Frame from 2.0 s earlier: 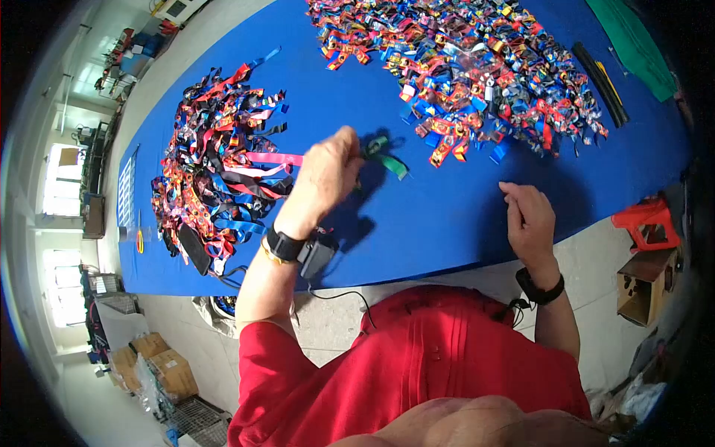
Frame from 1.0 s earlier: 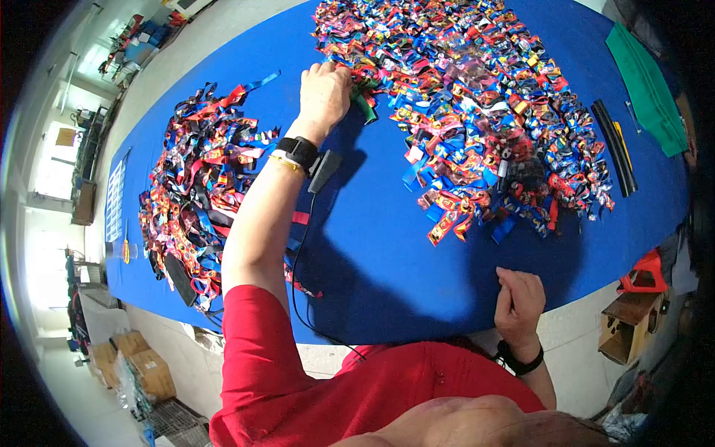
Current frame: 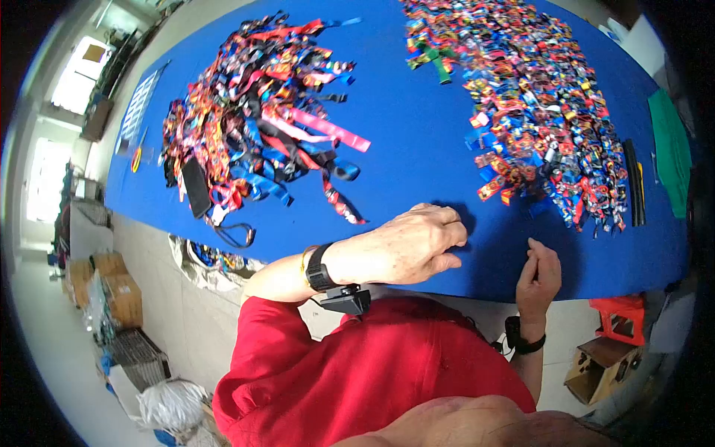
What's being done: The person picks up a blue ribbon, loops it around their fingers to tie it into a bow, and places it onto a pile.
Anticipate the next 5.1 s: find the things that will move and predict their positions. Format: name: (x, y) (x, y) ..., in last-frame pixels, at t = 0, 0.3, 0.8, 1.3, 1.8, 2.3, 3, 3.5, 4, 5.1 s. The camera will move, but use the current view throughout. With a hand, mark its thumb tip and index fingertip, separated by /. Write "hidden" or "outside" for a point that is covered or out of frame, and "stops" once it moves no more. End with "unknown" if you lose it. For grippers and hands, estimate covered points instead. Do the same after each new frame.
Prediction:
blue and black ribbon: (341, 170) (341, 170) (341, 170) (341, 170) (339, 165) (367, 130) (379, 138) (394, 133) (403, 115) (393, 139)
left hand: (456, 267)/(458, 243) (401, 238)/(398, 219) (360, 122)/(358, 125) (314, 110)/(313, 114) (324, 116)/(319, 120) (348, 141)/(354, 137) (357, 140)/(359, 141) (360, 140)/(357, 142) (345, 122)/(352, 129) (358, 142)/(371, 133)
right hand: (536, 256)/(534, 243) (536, 253)/(531, 240) (531, 250)/(527, 238) (373, 200)/(361, 183) (361, 187)/(349, 174) (393, 141)/(378, 131) (399, 129)/(393, 130) (424, 124)/(415, 123) (471, 95)/(462, 92) (404, 137)/(401, 130)

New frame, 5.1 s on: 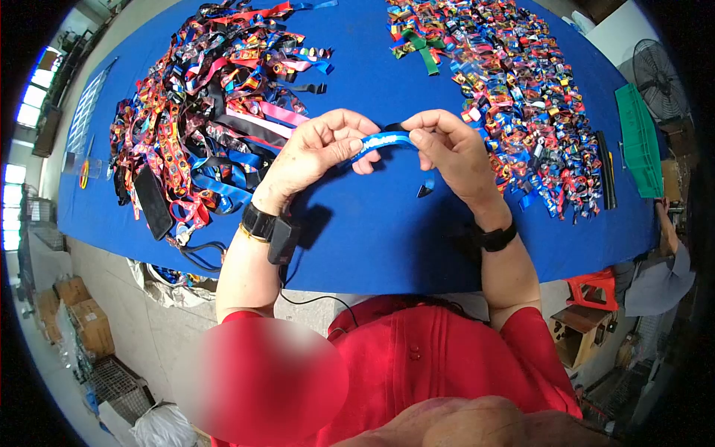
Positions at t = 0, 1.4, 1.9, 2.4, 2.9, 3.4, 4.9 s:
left hand: (364, 143)/(374, 131) (366, 137)/(362, 134) (382, 153)/(384, 147) (372, 148)/(369, 142) (379, 155)/(383, 135) (379, 155)/(374, 138) (377, 139)/(372, 132)
right hand: (414, 138)/(408, 128) (411, 139)/(418, 136) (403, 143)/(408, 139) (402, 146)/(403, 142) (398, 150)/(397, 149) (401, 144)/(402, 143) (393, 160)/(398, 155)

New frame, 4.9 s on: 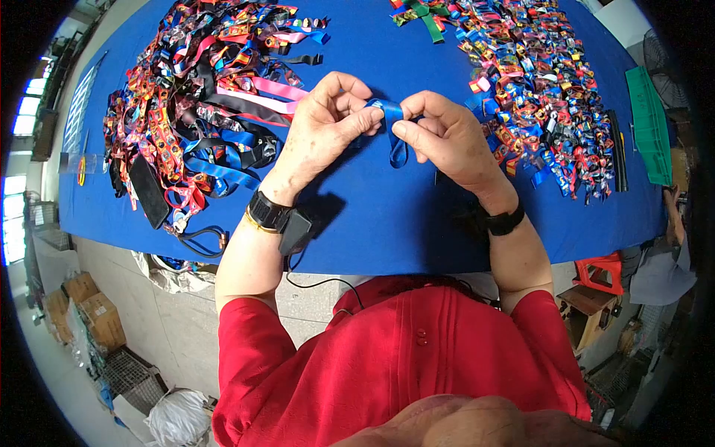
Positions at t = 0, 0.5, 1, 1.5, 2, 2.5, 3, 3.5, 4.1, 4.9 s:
blue and black ribbon: (393, 121) (392, 129) (394, 134) (392, 137) (390, 142) (370, 121) (360, 103) (361, 103) (373, 125) (381, 126)
left hand: (378, 109)/(373, 102) (383, 122)/(387, 115) (390, 138)/(390, 121) (392, 132)/(390, 127) (390, 133)/(390, 123) (360, 98)/(360, 94) (325, 73)/(334, 72) (297, 66)/(306, 69) (349, 92)/(352, 85) (375, 125)/(376, 116)
right hand: (397, 132)/(402, 127) (398, 126)/(405, 113) (399, 129)/(404, 120) (399, 133)/(395, 117) (409, 125)/(401, 112) (392, 150)/(386, 144) (403, 145)/(399, 131) (416, 121)/(419, 110) (417, 114)/(412, 110) (404, 133)/(397, 120)

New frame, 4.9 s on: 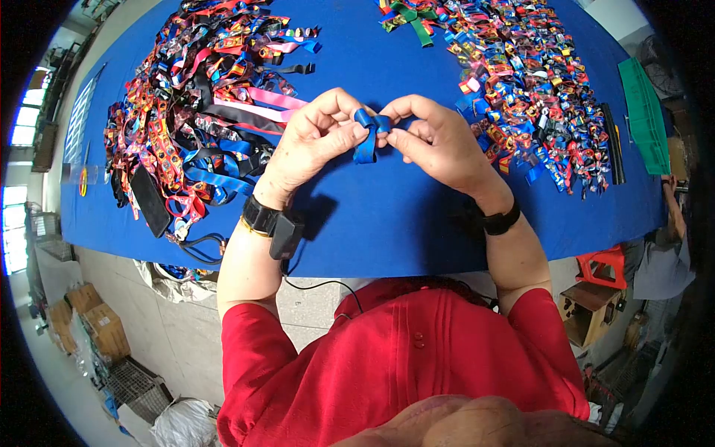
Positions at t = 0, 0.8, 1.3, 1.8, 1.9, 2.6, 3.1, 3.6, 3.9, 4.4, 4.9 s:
left hand: (363, 129)/(364, 121) (362, 124)/(363, 116) (373, 135)/(378, 128) (376, 134)/(380, 129) (375, 133)/(379, 128) (372, 123)/(376, 117) (364, 114)/(367, 114) (337, 93)/(352, 99) (332, 90)/(347, 99) (320, 83)/(333, 95) (327, 83)/(340, 93)
right hand: (393, 136)/(386, 124) (394, 138)/(383, 116) (404, 114)/(399, 106) (395, 123)/(393, 119) (395, 125)/(396, 120) (399, 114)/(395, 111) (403, 107)/(401, 109) (420, 91)/(412, 98) (420, 93)/(409, 102) (414, 96)/(408, 104) (415, 97)/(408, 103)

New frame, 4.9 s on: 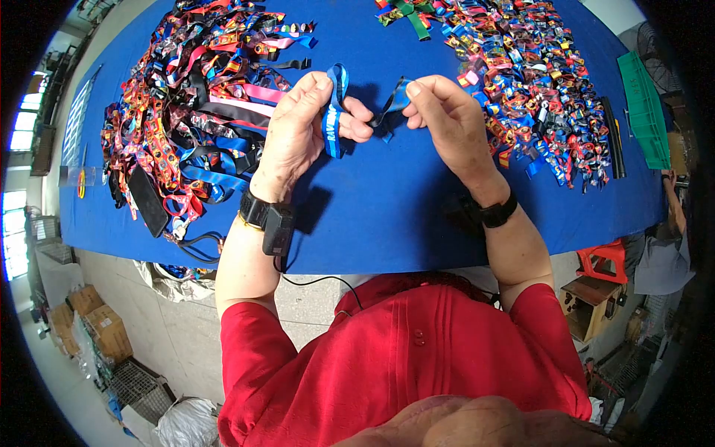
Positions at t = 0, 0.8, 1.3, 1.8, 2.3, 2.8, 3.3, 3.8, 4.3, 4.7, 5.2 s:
blue and black ribbon: (370, 123) (365, 120) (366, 115) (396, 118) (408, 125) (402, 125) (415, 130) (411, 119) (413, 118) (418, 124) (421, 138)
left hand: (322, 77)/(336, 87) (334, 84)/(342, 99) (338, 82)/(347, 93) (375, 80)/(382, 98) (394, 90)/(402, 100) (390, 96)/(395, 103) (400, 99)/(404, 107) (408, 105)/(414, 113) (406, 107)/(403, 114) (413, 115)/(416, 116) (415, 125)/(411, 120)
right hand: (412, 90)/(405, 96) (408, 91)/(402, 99) (417, 83)/(409, 86) (435, 87)/(426, 90) (440, 96)/(435, 97) (431, 99)/(427, 92) (438, 101)/(435, 95) (426, 112)/(423, 102) (428, 116)/(429, 101) (431, 118)/(427, 112) (432, 110)/(424, 108)

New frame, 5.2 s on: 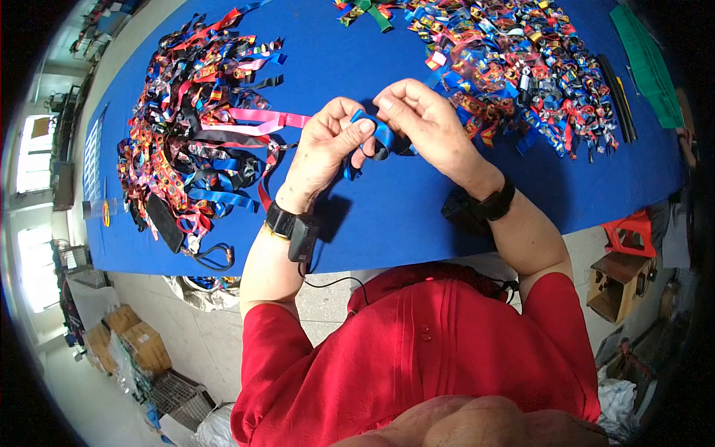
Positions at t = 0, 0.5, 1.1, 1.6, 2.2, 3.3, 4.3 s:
blue and black ribbon: (379, 133) (382, 139) (359, 132) (357, 129) (362, 129) (361, 122) (377, 132)
left hand: (368, 121)/(367, 117) (375, 129)/(372, 124) (357, 121)/(359, 116) (358, 128)/(350, 122) (361, 131)/(342, 128) (362, 128)/(347, 125) (369, 134)/(360, 129)
right hand: (383, 103)/(378, 102) (381, 111)/(380, 114) (376, 139)/(373, 135) (381, 140)/(382, 130) (383, 143)/(372, 112) (376, 118)/(371, 118) (385, 114)/(378, 125)

